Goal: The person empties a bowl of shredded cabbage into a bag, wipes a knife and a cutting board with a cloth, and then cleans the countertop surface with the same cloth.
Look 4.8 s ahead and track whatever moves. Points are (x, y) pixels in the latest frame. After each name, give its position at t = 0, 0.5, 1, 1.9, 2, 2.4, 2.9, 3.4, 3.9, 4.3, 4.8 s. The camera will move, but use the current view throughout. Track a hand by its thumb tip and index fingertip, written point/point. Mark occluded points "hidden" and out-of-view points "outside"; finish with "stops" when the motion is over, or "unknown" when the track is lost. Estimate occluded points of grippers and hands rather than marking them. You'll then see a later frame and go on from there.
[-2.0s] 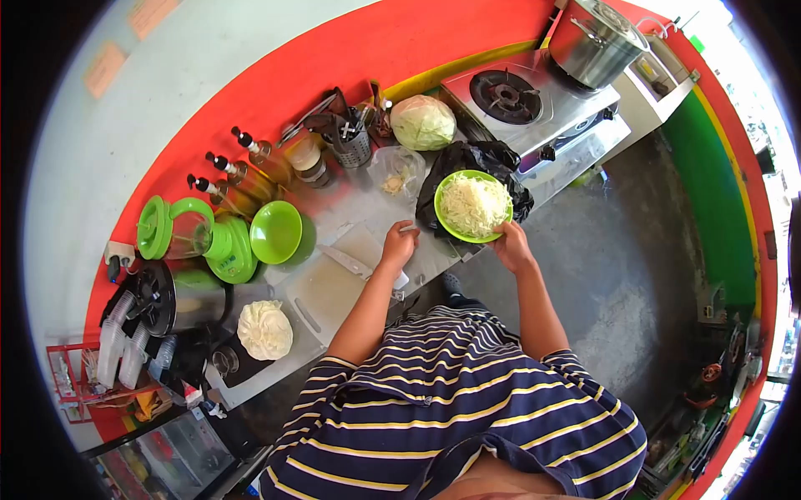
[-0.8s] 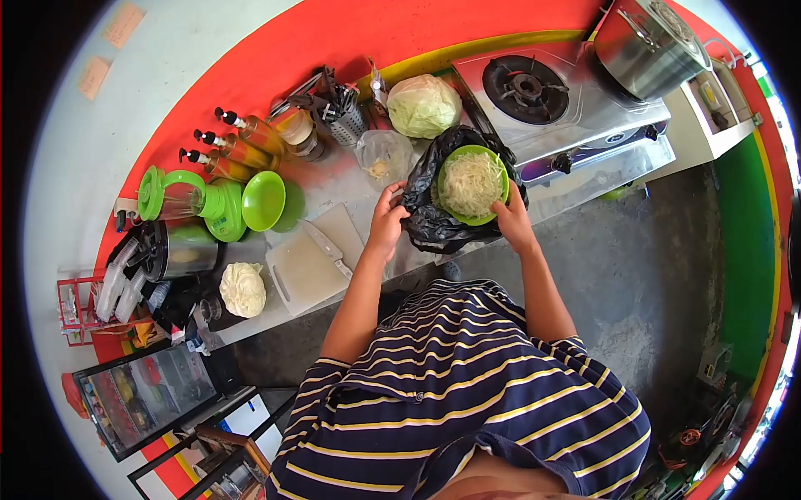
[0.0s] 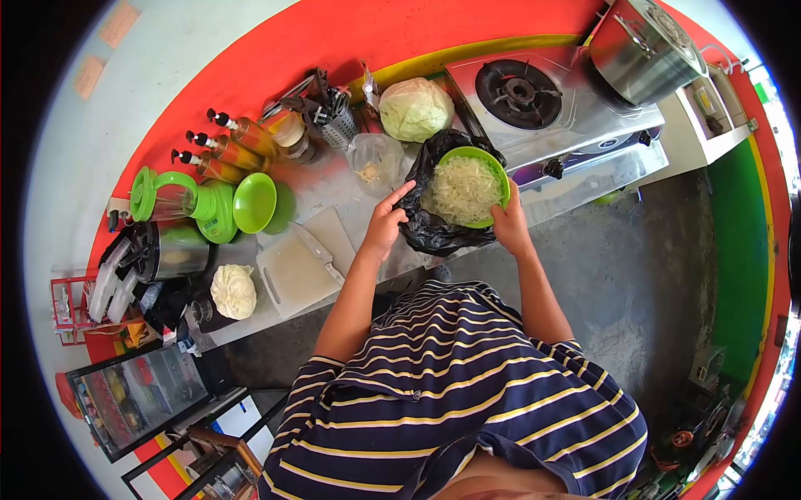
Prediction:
green plastic bowl: (472, 187) (472, 181) (470, 180) (469, 175) (475, 173) (474, 174) (474, 172) (453, 163) (440, 162) (426, 165) (430, 170)
shredded cabbage: (463, 189) (461, 189) (458, 190) (455, 190) (457, 189) (458, 191) (455, 189) (448, 192) (440, 191) (431, 186) (430, 179)
left hand: (405, 218)/(416, 184) (397, 224)/(408, 189) (395, 227)/(404, 193) (392, 229)/(399, 194) (391, 226)/(397, 191) (395, 224)/(407, 189) (392, 221)/(399, 188) (430, 158)/(417, 127) (411, 159)/(412, 146) (396, 165)/(396, 148) (409, 175)/(401, 155)
right hand: (496, 206)/(504, 176) (497, 202)/(501, 171) (494, 199)/(500, 170) (496, 197)/(501, 166) (497, 198)/(503, 166) (499, 197)/(506, 166) (500, 194)/(507, 162) (491, 174)/(481, 145) (460, 200)/(464, 166) (456, 208)/(447, 192) (437, 207)/(431, 182)

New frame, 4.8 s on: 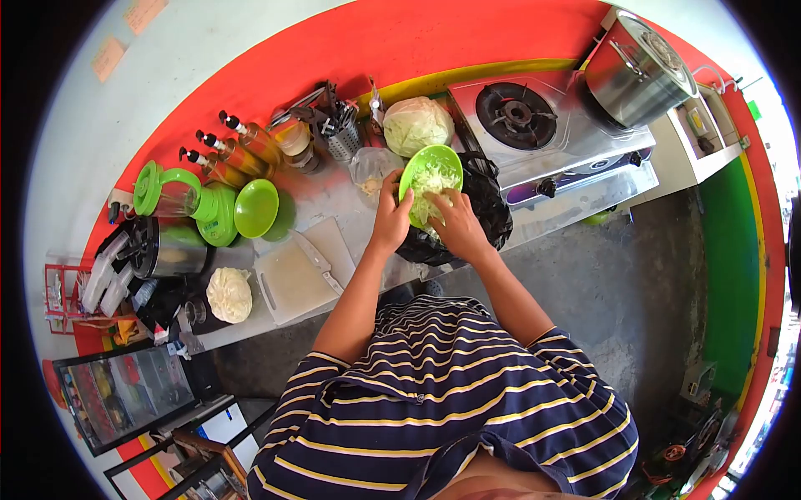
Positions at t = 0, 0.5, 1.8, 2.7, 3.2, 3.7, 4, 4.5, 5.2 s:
shredded cabbage: (431, 194) (441, 204) (438, 214) (437, 221) (438, 221) (444, 221) stops
left hand: (411, 189)/(403, 170) (403, 184)/(396, 163) (404, 172)/(409, 163) (413, 174)/(415, 163) (423, 174)/(424, 157) (418, 173)/(414, 152) (421, 176)/(418, 155) (405, 166)/(404, 152) (421, 176)/(416, 157)
right hand: (435, 220)/(431, 196) (467, 212)/(471, 199) (442, 202)/(441, 179) (440, 206)/(416, 186) (435, 214)/(426, 185) (457, 221)/(448, 206) (456, 200)/(440, 175) (462, 223)/(443, 200) (443, 211)/(424, 182)

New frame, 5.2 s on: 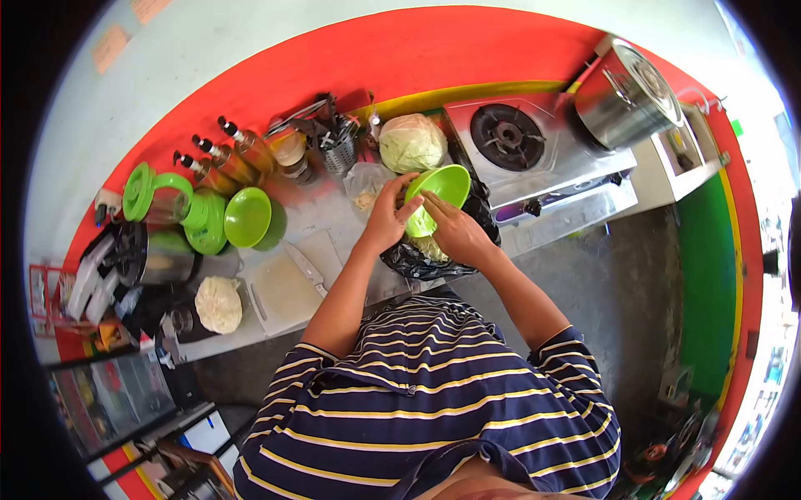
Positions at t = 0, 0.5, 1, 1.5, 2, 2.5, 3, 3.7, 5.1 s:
green plastic bowl: (438, 197) (429, 201) (429, 216) (429, 211) (425, 206) (443, 196) (407, 192) (320, 223) (314, 220)
green plastic bowl: (248, 217) (248, 217) (248, 217) (248, 217) (248, 217) (248, 217) (248, 217) (248, 217) (291, 210)
left hand: (422, 196)/(416, 177) (411, 208)/(396, 195) (418, 228)/(398, 218) (413, 226)/(396, 212) (407, 218)/(393, 210) (420, 199)/(411, 189) (381, 193)/(379, 181) (290, 229)/(300, 225) (278, 237)/(281, 230)
right hand: (440, 231)/(423, 202) (449, 243)/(420, 226) (448, 244)/(425, 214) (462, 270)/(435, 236) (464, 258)/(441, 224) (474, 222)/(455, 199) (461, 239)/(449, 225) (341, 239)/(347, 229) (322, 229)/(322, 226)

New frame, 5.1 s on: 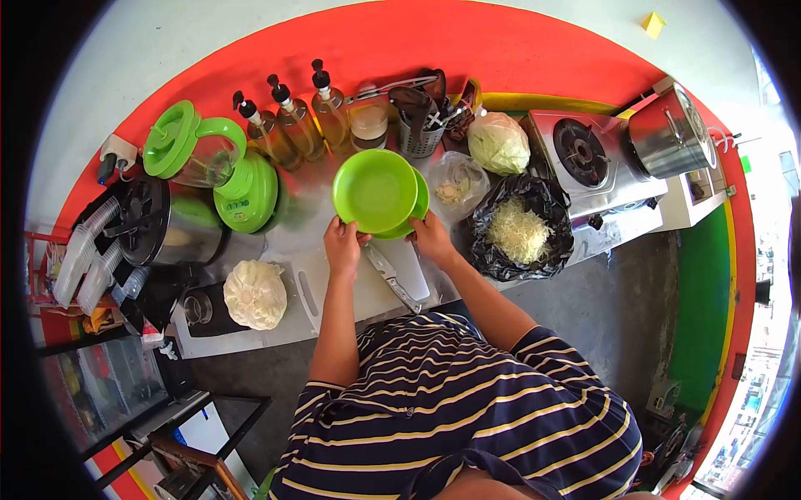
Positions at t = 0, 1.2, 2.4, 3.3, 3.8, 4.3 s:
green plastic bowl: (374, 191) (327, 206) (311, 195) stops
kitchen knife: (390, 276) (390, 276) (380, 263) (519, 246) (529, 256) (532, 239)
left hand: (353, 220)/(356, 212) (318, 227)/(325, 229) (384, 274)/(383, 280) (501, 264)/(504, 261) (507, 272)/(508, 270) (508, 264)/(505, 247)
right hand: (409, 218)/(405, 214) (411, 239)/(408, 225) (394, 292)/(409, 285) (525, 276)/(509, 243) (544, 262)/(548, 223) (548, 253)/(552, 213)

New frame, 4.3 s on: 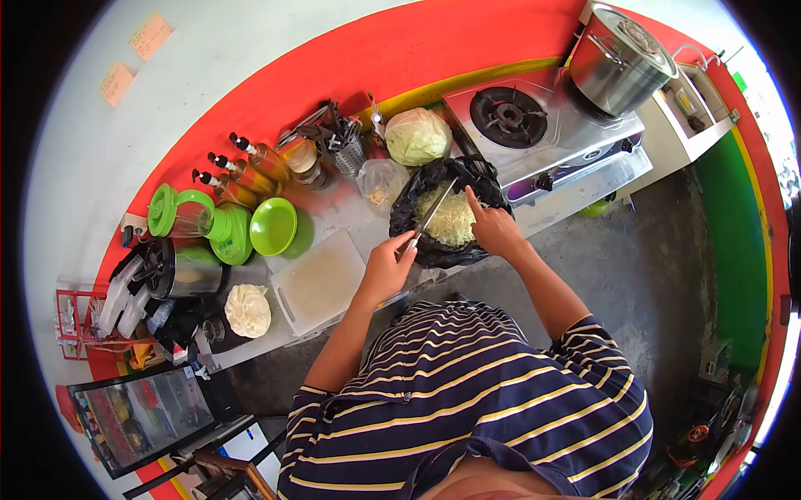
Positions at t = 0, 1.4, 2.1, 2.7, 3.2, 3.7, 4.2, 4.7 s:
kitchen knife: (427, 219) (429, 222) (419, 238) (304, 282) (299, 289) (284, 306) stops
small metal strainer: (214, 330) (214, 330) (214, 330) (214, 330) (214, 330) (214, 330) (213, 330) (210, 355)
left hand: (412, 248)/(412, 233) (420, 252)/(409, 235) (408, 269)/(397, 253) (304, 302)/(296, 292) (294, 314)/(291, 303) (239, 333)/(236, 326) (214, 344)/(209, 339) (209, 367)/(212, 365)
right hand: (479, 229)/(468, 187) (478, 225)/(465, 181) (479, 218)/(467, 189) (370, 253)/(365, 237) (300, 296)/(299, 291) (273, 293)/(272, 286) (225, 350)/(225, 341) (225, 349)/(213, 326)

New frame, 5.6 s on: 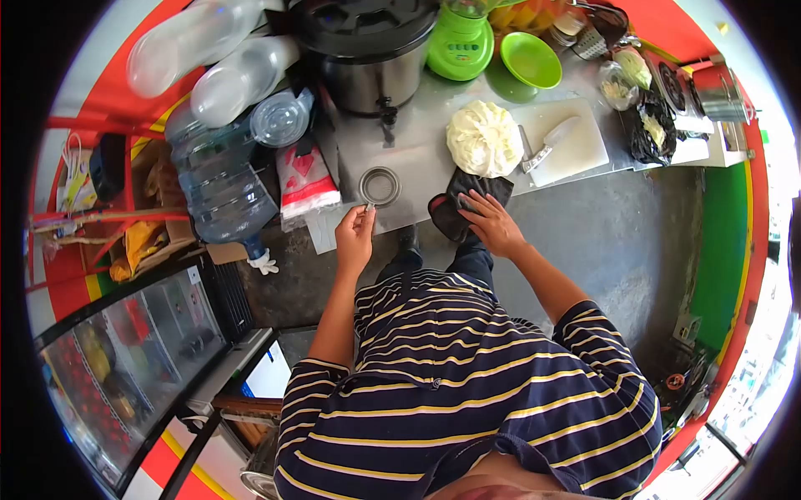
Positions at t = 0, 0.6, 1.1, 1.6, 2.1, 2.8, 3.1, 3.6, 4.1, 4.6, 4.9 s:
kitchen knife: (549, 145) (549, 145) (569, 137) (555, 133) (615, 109) (604, 120) (621, 106) (632, 125) (623, 140) (568, 144) (488, 126)
small metal strainer: (379, 186) (393, 173) stops
black cloth: (467, 204) (553, 200) (599, 189) (620, 177) (624, 124) (641, 122) (645, 121) (632, 119) (623, 103) (624, 121) (621, 133)
left hand: (373, 213)/(373, 210) (419, 210)/(408, 217) (554, 171)/(556, 144) (549, 155)/(542, 149) (604, 128)/(604, 138) (603, 139)/(598, 137) (626, 142)/(615, 131) (634, 155)/(627, 137) (628, 169)/(620, 151) (585, 166)/(565, 157) (511, 156)/(493, 151)
right hand: (473, 228)/(459, 211) (562, 212)/(560, 200) (617, 185)/(610, 183) (632, 173)/(625, 167) (625, 143)/(624, 120) (647, 123)/(644, 110) (651, 143)/(653, 120) (638, 136)/(639, 113) (630, 115)/(630, 94) (635, 126)/(632, 108) (632, 130)/(627, 115)

